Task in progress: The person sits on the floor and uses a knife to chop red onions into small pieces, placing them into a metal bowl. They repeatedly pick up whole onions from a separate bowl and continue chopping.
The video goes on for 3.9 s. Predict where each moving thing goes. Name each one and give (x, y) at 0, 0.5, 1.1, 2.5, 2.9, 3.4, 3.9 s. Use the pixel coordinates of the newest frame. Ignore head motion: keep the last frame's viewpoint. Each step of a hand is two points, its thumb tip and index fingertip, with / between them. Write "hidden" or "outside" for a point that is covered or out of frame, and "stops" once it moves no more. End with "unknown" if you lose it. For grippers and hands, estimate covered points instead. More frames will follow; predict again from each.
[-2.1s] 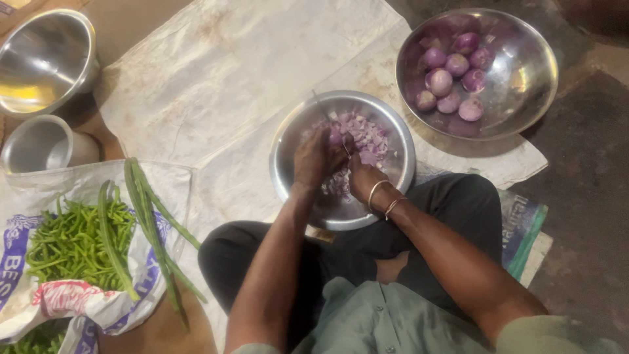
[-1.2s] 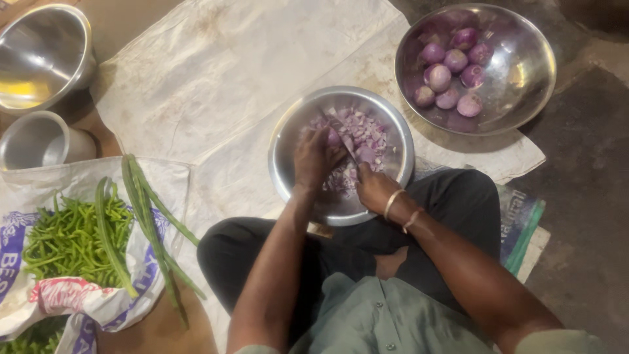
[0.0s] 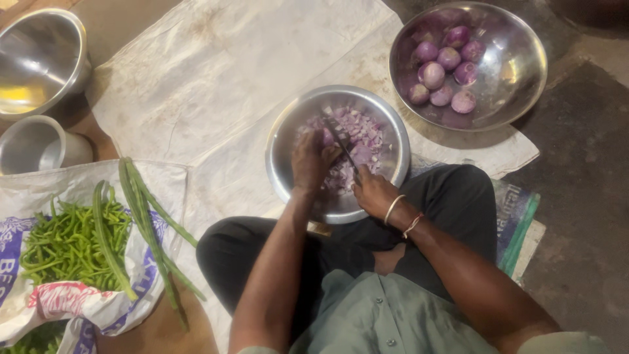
kitchen knife: (346, 152) (364, 147) (356, 151) (337, 139) (359, 159) (354, 155) (359, 168)
left hand: (332, 146)/(323, 139) (347, 142)/(339, 128) (335, 144)/(330, 133) (335, 148)/(328, 134) (333, 145)/(324, 128) (335, 144)/(328, 135) (335, 145)/(326, 135)
right hand: (354, 186)/(361, 172) (372, 182)/(380, 168) (367, 182)/(374, 168) (358, 172)/(360, 163) (375, 196)/(381, 186) (371, 186)/(373, 177) (376, 197)/(379, 189)

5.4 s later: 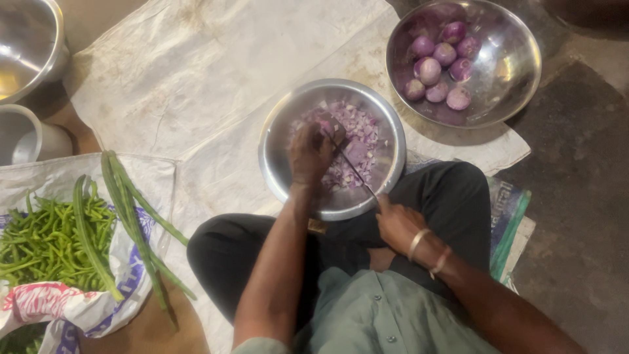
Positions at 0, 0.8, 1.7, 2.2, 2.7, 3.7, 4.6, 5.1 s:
kitchen knife: (359, 175) (369, 163) (399, 150) (394, 152) (395, 146) (382, 151) (357, 140) (343, 132)
red onion half: (354, 153) (354, 153) (360, 150) (361, 148) (352, 136) (335, 116) (330, 120) (332, 112)
left hand: (326, 136)/(322, 126) (306, 128)/(305, 129) (369, 155)/(363, 146) (359, 151)/(356, 129) (361, 136)/(346, 118) (347, 130)/(321, 89) (333, 130)/(326, 94) (337, 124)/(333, 116)
right hand: (382, 216)/(385, 201) (374, 204)/(381, 190) (391, 190)/(393, 180) (391, 197)/(393, 186) (391, 196)/(394, 182) (378, 195)/(382, 182) (370, 168)/(378, 154) (358, 153)/(363, 148)

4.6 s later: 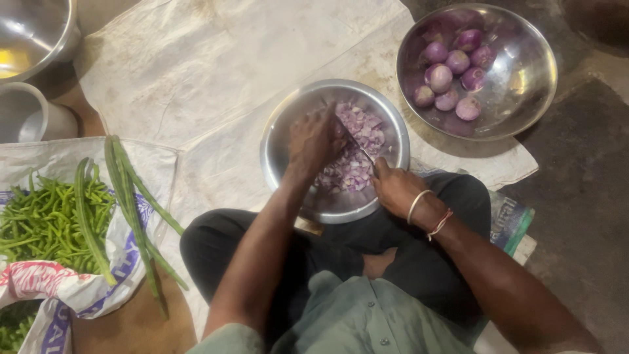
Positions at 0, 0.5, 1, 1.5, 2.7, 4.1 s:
kitchen knife: (362, 150) (348, 140) (356, 143) (352, 145) (348, 144) (347, 143)
left hand: (338, 138)/(334, 102) (342, 133)/(339, 125) (341, 131)/(336, 125) (339, 135)/(335, 121) (341, 139)/(338, 128) (344, 136)/(334, 121)
right hand: (372, 180)/(381, 166) (362, 163)/(368, 157) (362, 170)/(373, 159) (361, 172)/(369, 160) (353, 166)/(361, 155) (355, 167)/(362, 155)

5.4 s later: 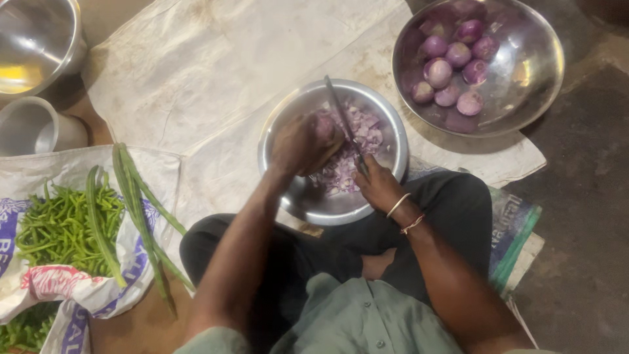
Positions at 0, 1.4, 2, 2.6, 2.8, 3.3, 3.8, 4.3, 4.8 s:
kitchen knife: (348, 133) (347, 146) (349, 147) (339, 145) (351, 160) (342, 149) (339, 149) (336, 148) (343, 155)
left hand: (329, 137)/(321, 127) (329, 135)/(318, 114) (328, 132)/(321, 117) (321, 134)/(318, 114) (321, 134)/(318, 115) (326, 137)/(318, 115) (322, 136)/(319, 118) (317, 136)/(319, 122) (320, 136)/(317, 130)
right hand: (355, 174)/(361, 162) (361, 183)/(369, 170) (361, 183)/(368, 167) (354, 173)/(355, 162) (364, 195)/(371, 184) (354, 187)/(365, 173) (349, 184)/(357, 172) (341, 176)/(348, 162) (356, 194)/(366, 183)

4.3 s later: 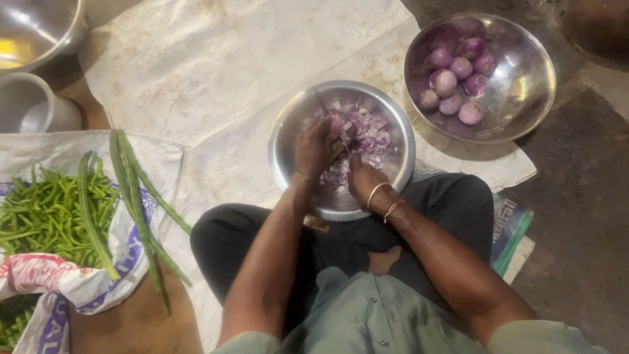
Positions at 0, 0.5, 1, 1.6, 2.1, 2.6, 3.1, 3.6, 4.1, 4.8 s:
kitchen knife: (346, 147) (354, 154) (353, 150) (342, 145) (366, 154) (348, 145) (358, 157) (355, 158) (353, 160) (351, 152)
left hand: (330, 133)/(333, 119) (332, 133)/(330, 127) (333, 133)/(331, 129) (330, 132)/(329, 127) (343, 136)/(338, 120) (337, 131)/(332, 117) (337, 131)/(329, 114) (334, 131)/(330, 128) (332, 133)/(328, 127) (331, 132)/(327, 134)
right hand: (350, 174)/(357, 161) (366, 193)/(375, 183) (365, 190)/(375, 183) (350, 177)/(356, 168) (373, 192)/(381, 185) (360, 182)/(366, 172) (370, 197)/(378, 181) (368, 192)/(374, 182) (367, 194)/(373, 185) (364, 188)/(371, 180)

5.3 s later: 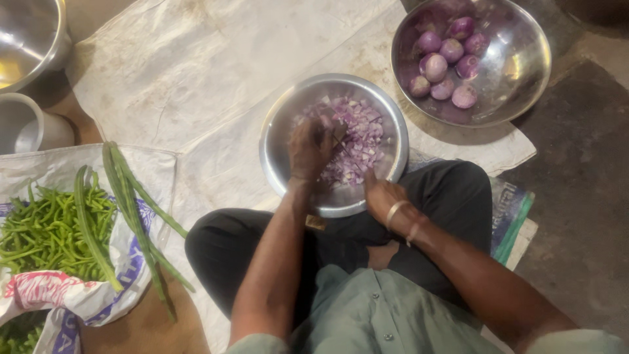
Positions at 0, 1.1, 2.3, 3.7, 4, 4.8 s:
kitchen knife: (352, 155) (383, 166) (353, 166) (341, 176) (371, 165) (362, 164)
whole peeled red onion: (435, 68) (435, 68) (435, 68) (310, 101) (309, 131) (330, 134)
left hand: (327, 131)/(323, 129) (336, 151)/(314, 122) (323, 130)/(306, 102) (352, 107)/(332, 76) (336, 146)/(317, 117) (339, 145)/(333, 113)
right hand: (371, 187)/(372, 180) (386, 210)/(399, 188) (355, 206)/(352, 208) (350, 225)/(347, 221) (363, 214)/(362, 208) (358, 211)/(360, 201)

